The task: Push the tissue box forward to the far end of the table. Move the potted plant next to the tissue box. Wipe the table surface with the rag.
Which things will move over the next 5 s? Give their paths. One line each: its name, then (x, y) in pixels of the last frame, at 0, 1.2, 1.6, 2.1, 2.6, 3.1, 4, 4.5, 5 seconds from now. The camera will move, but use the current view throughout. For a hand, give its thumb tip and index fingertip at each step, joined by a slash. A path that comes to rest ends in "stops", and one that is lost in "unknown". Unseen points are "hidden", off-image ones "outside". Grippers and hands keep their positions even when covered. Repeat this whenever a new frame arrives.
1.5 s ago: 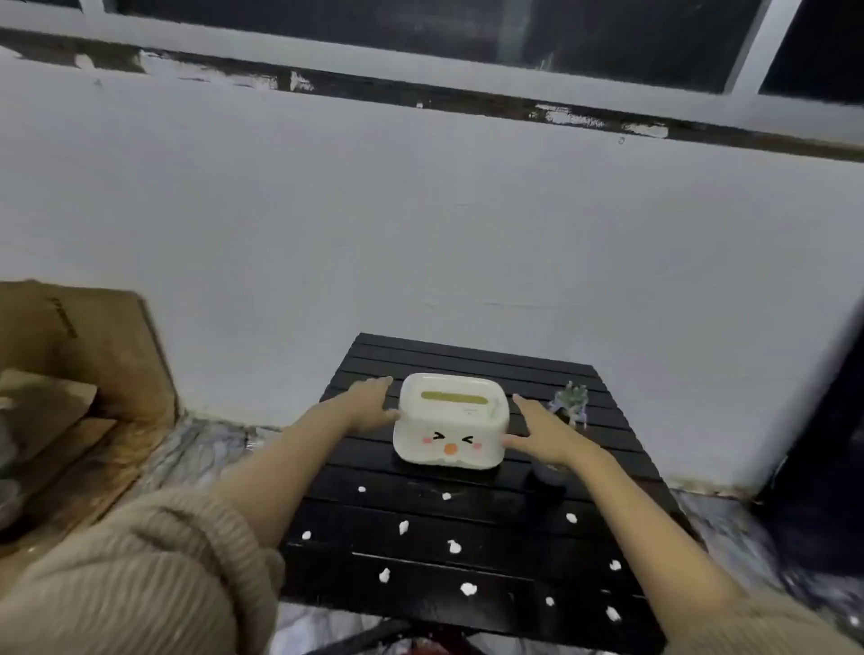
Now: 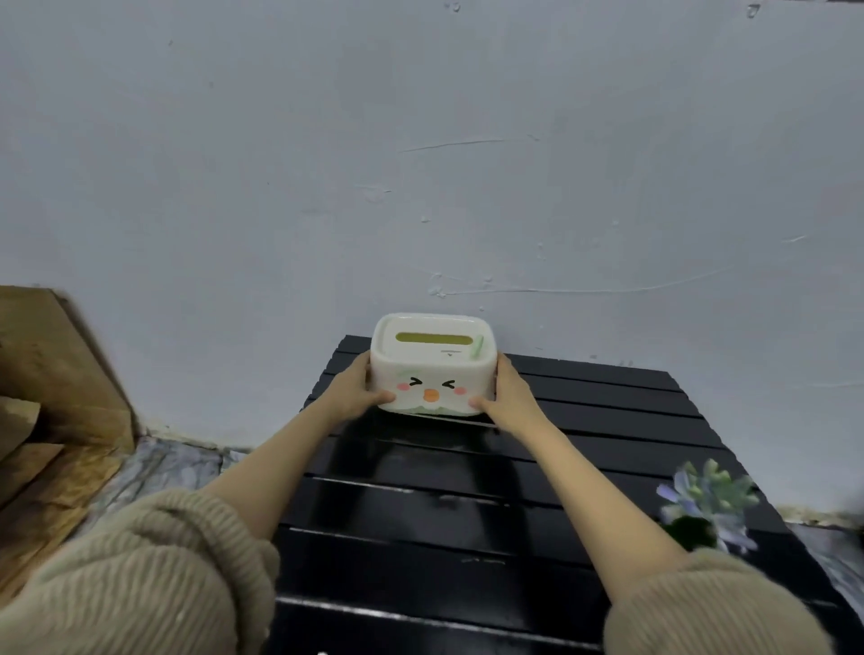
small potted flower plant: (699, 527) (699, 527) (699, 527) (657, 542) (581, 427) (542, 370) stops
left hand: (395, 399)/(379, 355) (450, 541)/(438, 477) (455, 543)/(443, 475) (435, 542)/(423, 485) (418, 534)/(420, 487) (417, 530)/(419, 485) (440, 535)/(433, 480) (496, 637)/(487, 549) outside/(351, 652)
right hand: (472, 400)/(482, 353) (557, 650)/(598, 534) (708, 654)/(729, 575) (622, 609)/(654, 529) (555, 483)/(583, 426) (519, 417)/(549, 379) (685, 595)/(720, 515) outside outside

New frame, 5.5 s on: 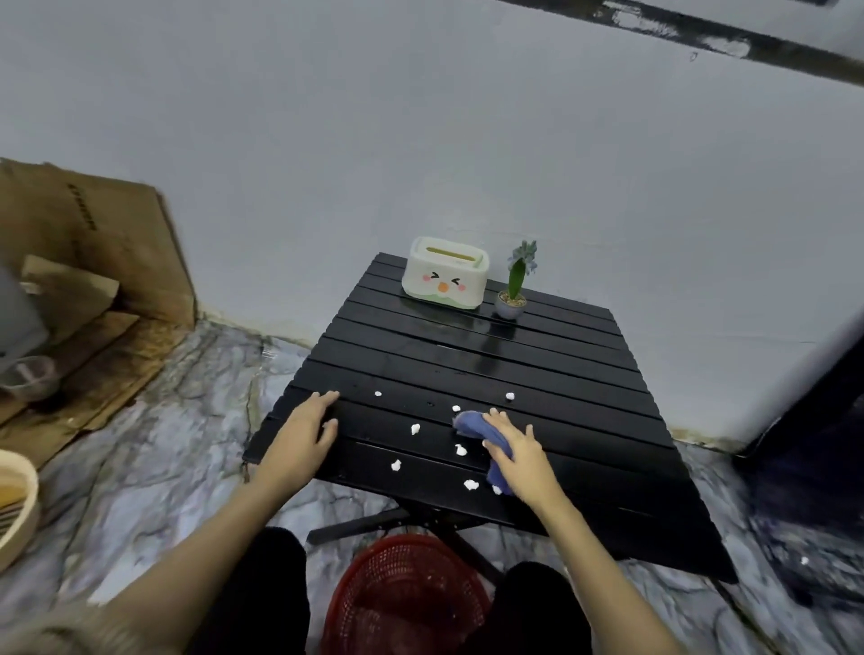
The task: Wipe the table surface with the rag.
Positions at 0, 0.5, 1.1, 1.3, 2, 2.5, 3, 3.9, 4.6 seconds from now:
blue rag: (483, 439) (453, 522) (458, 457) (419, 507) (471, 496) (540, 404) (441, 395) (465, 426) (452, 479)
left hand: (334, 418)/(338, 390) (337, 419)/(342, 393) (337, 420)/(342, 394) (337, 421)/(342, 395) (337, 421)/(342, 393) (333, 409)/(341, 395) (334, 402)/(342, 396) (329, 394)/(340, 384) (323, 391)/(334, 378)
right hand: (490, 440)/(486, 410) (449, 509)/(425, 480) (479, 467)/(459, 435) (443, 514)/(413, 476) (496, 507)/(467, 468) (548, 407)/(537, 383) (449, 397)/(441, 372) (468, 426)/(455, 402) (453, 478)/(417, 448)

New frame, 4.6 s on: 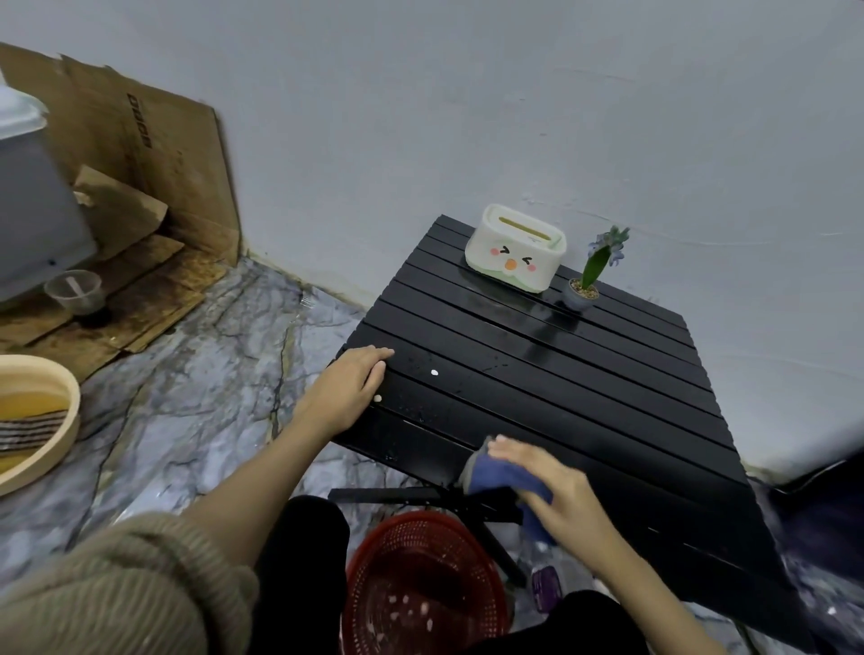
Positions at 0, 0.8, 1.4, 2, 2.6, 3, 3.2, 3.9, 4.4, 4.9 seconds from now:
blue rag: (508, 481) (395, 381) (492, 458) (473, 510) (574, 430) (491, 422) (482, 460) (517, 473) (585, 465) (531, 508)
left hand: (381, 362)/(391, 348) (353, 346)/(364, 338) (359, 346)/(369, 339) stops
right hand: (515, 484)/(484, 446) (404, 381)/(383, 353) (482, 457)/(461, 429) (478, 515)/(452, 476) (582, 434)/(588, 414) (498, 430)/(491, 396) (503, 480)/(486, 437) (533, 491)/(516, 448) (585, 465)/(578, 443) (532, 505)/(512, 477)

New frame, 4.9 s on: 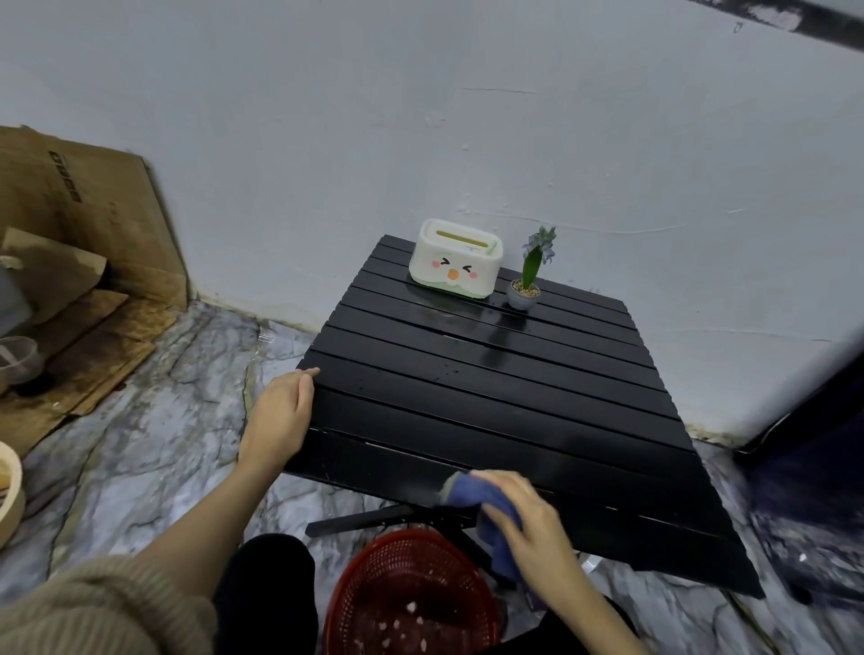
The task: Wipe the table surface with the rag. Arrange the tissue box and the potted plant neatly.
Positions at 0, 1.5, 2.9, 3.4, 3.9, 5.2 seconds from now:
blue rag: (482, 505) (306, 399) (720, 473) (660, 474) (681, 498) (681, 498)
left hand: (303, 374)/(317, 369) (305, 329)/(315, 317) (337, 407)/(347, 389) (331, 403)/(345, 386) (406, 265)/(401, 246) (457, 288)/(437, 244)
right hand: (483, 502)/(464, 479) (319, 406)/(316, 376) (740, 496)/(714, 456) (662, 478)/(677, 456) (532, 326)/(541, 299) (492, 297)/(524, 251)

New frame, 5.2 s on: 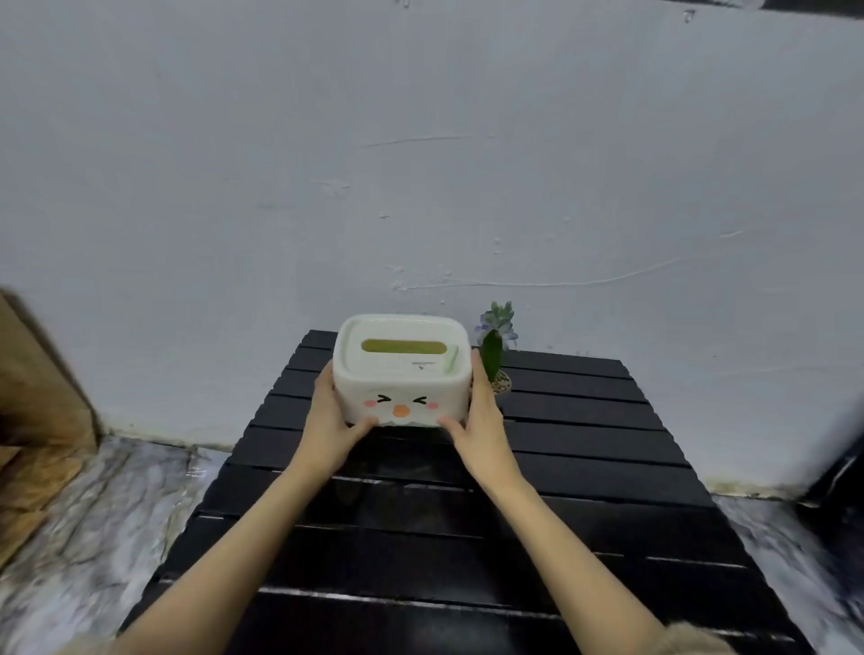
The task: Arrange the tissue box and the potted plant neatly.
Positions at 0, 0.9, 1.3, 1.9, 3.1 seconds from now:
white tissue box with cartoon face: (402, 370) (449, 495) stops
small potted flower plant: (494, 354) (494, 354) (494, 354) (490, 357) (598, 503)
left hand: (386, 416)/(351, 355) (432, 557)/(369, 486) (341, 565)/(329, 501) (346, 569)/(334, 504) (354, 582)/(328, 512)
right hand: (441, 416)/(472, 345) (507, 550)/(539, 458) (532, 466)/(549, 404) (466, 406)/(494, 364) (565, 600)/(617, 513)

